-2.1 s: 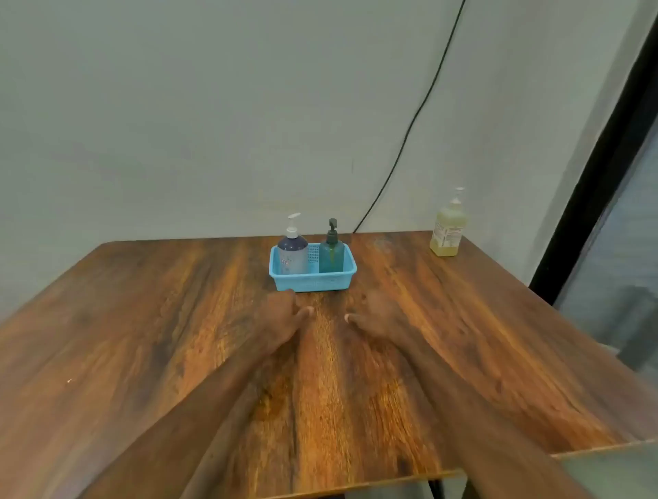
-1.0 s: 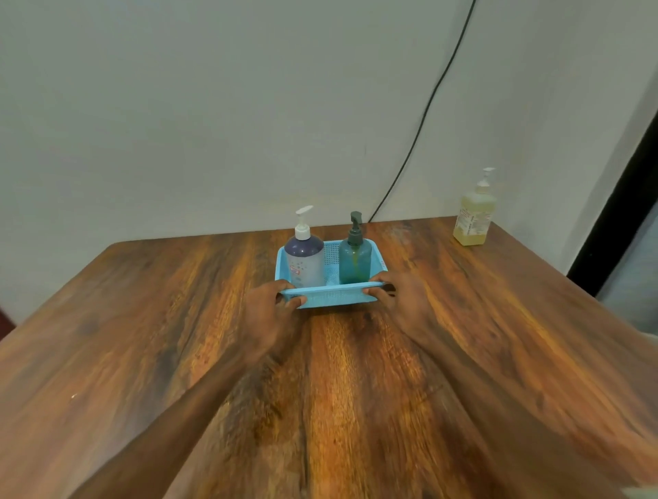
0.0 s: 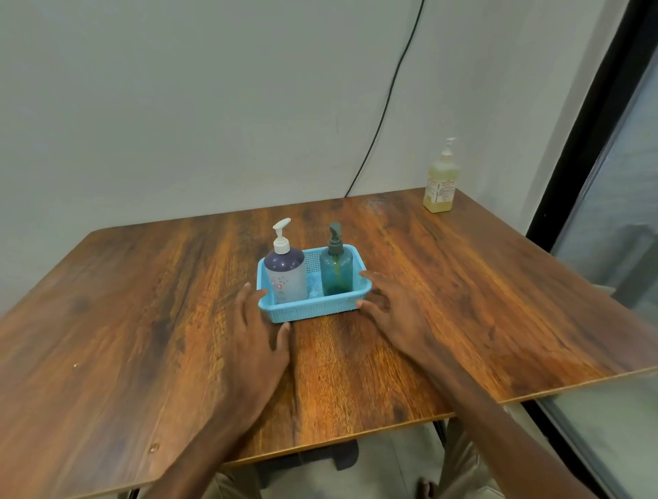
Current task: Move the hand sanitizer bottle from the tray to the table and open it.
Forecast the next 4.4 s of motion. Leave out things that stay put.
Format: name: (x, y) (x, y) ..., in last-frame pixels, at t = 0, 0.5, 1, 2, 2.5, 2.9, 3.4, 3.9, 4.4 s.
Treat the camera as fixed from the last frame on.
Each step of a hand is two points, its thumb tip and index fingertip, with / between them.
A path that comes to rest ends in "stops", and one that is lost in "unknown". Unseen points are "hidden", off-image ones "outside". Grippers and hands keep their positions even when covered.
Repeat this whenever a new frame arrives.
large yellowish sanitizer bottle: (441, 186) (441, 186) (441, 186) (442, 184) (453, 196) (474, 242) (448, 291) (450, 286) (452, 286)
white pump with long tube: (447, 152) (447, 152) (447, 152) (447, 152) (461, 155) (491, 190) (458, 248) (458, 241) (464, 247)
left hand: (288, 325)/(258, 290) (418, 291)/(414, 266) (431, 257)/(417, 254) (433, 255)/(422, 238) unknown
right hand: (358, 301)/(360, 271) (413, 296)/(418, 280) (438, 246)/(450, 233) (431, 188)/(453, 183) (440, 203)/(458, 189) (461, 255)/(484, 231) (431, 307)/(455, 282) (427, 293)/(461, 280) (408, 286)/(456, 258)

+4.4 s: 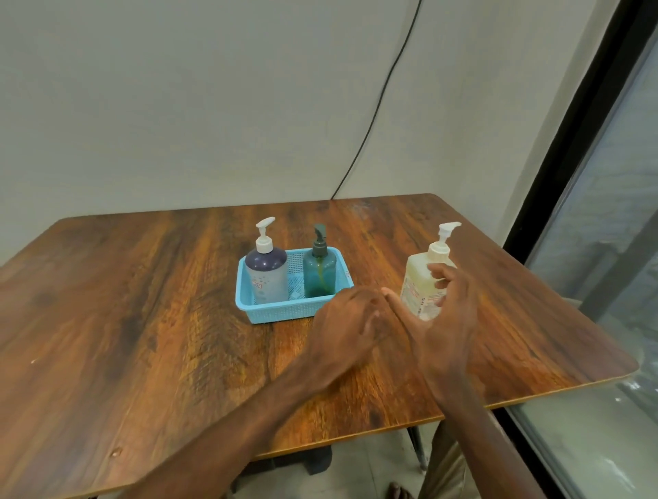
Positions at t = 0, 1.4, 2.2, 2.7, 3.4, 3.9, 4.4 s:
green translucent bottle: (320, 274) (365, 323) (343, 327) (343, 329) (350, 335) stops
dark green pump with yellowish tube: (320, 246) (369, 290) (350, 294) stops
left hand: (381, 307)/(379, 286) (329, 309)/(336, 289) (367, 320)/(367, 295) (351, 318)/(357, 285) (375, 301)/(342, 300) (365, 306)/(367, 287) (383, 290)/(373, 281)
right hand: (389, 291)/(436, 266) (352, 327)/(376, 287) (354, 312)/(354, 283) (340, 316)/(338, 303) (338, 332)/(351, 295) (344, 331)/(347, 297) (344, 334)/(349, 307)

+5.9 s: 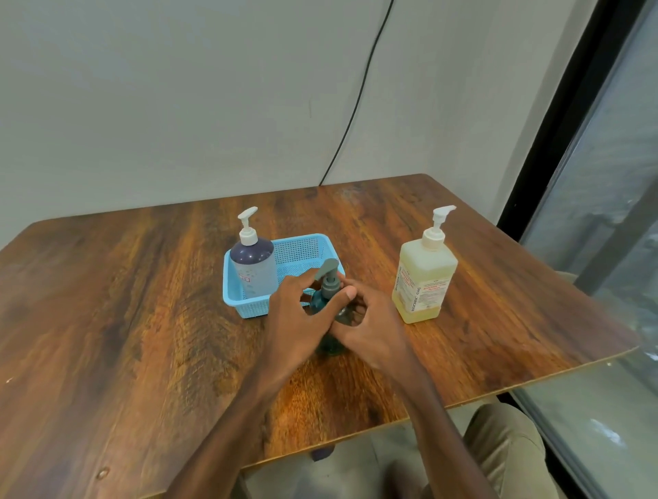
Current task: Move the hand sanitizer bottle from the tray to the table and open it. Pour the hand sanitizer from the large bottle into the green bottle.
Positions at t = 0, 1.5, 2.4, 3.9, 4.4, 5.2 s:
dark green pump with yellowish tube: (331, 284) (333, 262) (365, 303) hidden (358, 290) (358, 290)
large yellowish sanitizer bottle: (424, 279) (424, 279) (424, 279) (423, 278) (422, 299) (424, 298)
white pump with long tube: (434, 234) (434, 234) (434, 234) (433, 234) (425, 252) (430, 249)
left hand: (350, 289)/(333, 266) (349, 323)/(327, 278) (347, 323)/(324, 274) (415, 289)/(401, 258) (454, 280)/(429, 247) (449, 297)/(427, 258)
right hand: (321, 318)/(330, 273) (331, 272)/(331, 251) (354, 294)/(366, 293) (398, 289)/(433, 267) (422, 303)/(438, 276) (416, 258)/(430, 248)

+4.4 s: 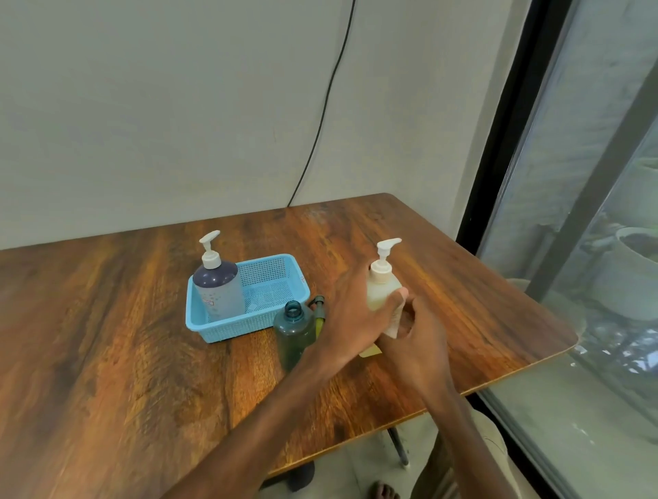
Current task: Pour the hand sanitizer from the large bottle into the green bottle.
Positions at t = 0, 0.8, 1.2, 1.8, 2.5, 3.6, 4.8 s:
white pump with long tube: (381, 266) (382, 263) (382, 264) (380, 266) (383, 265) (381, 262) (394, 224)
left hand: (406, 291)/(383, 262) (404, 308)/(383, 273) (397, 311)/(382, 278) (397, 313)/(383, 269) (396, 314)/(383, 276) (398, 314)/(385, 274) (395, 313)/(374, 267)
right hand: (384, 316)/(396, 289) (370, 272)/(383, 263) (383, 274)/(374, 258) (385, 281)/(385, 249) (371, 276)/(383, 249) (374, 279)/(379, 246) (387, 238)/(399, 207)

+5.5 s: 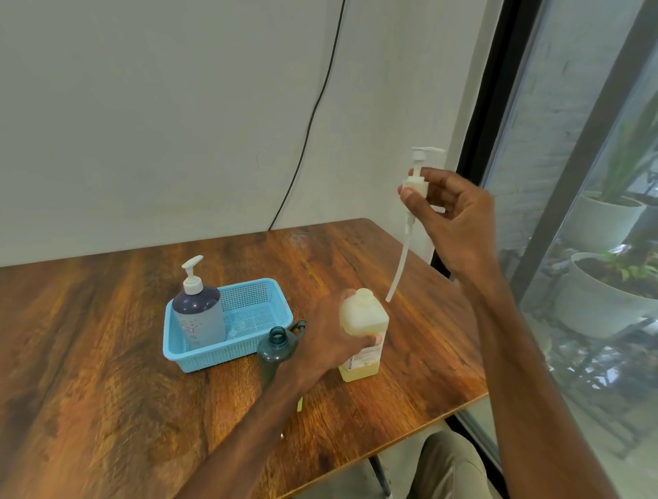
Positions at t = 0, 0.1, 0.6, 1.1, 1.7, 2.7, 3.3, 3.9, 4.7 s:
green translucent bottle: (276, 356) (276, 356) (276, 356) (276, 356) (276, 356) (271, 350) (272, 340) (258, 340) (259, 347)
large yellowish sanitizer bottle: (363, 334) (364, 335) (359, 333) (359, 334) (358, 333) (348, 332) (348, 339) (341, 340) (341, 345)
white pump with long tube: (413, 204) (416, 211) (389, 318) (389, 336) (309, 290) stops
left hand: (378, 337)/(355, 288) (380, 336)/(357, 288) (373, 337)/(349, 287) (374, 338)/(347, 286) (364, 337)/(339, 281) (304, 368)/(280, 316) (304, 367)/(294, 319) (294, 367)/(282, 316) (292, 376)/(282, 318)
right hand: (406, 188)/(416, 171) (406, 197)/(411, 181) (378, 304)/(377, 312) (371, 320)/(373, 321) (365, 357)/(369, 307) (324, 337)/(360, 302) (330, 376)/(345, 323) (335, 378)/(335, 315) (333, 379)/(333, 319)

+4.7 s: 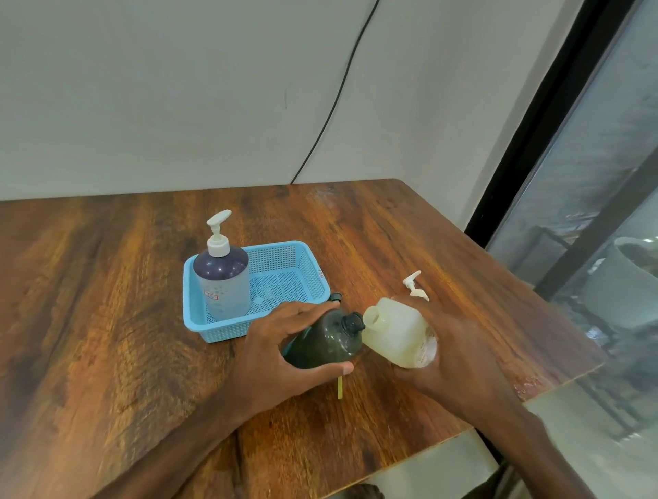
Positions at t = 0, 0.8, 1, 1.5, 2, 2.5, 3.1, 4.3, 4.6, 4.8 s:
large yellowish sanitizer bottle: (400, 333) (396, 326) (395, 323) stops
right hand: (388, 370)/(392, 302) (386, 358)/(382, 293) (387, 350)/(381, 288) (390, 348)/(381, 285) (393, 346)/(379, 283) (393, 348)/(382, 282) (396, 346)/(381, 283) (399, 342)/(380, 283) stops

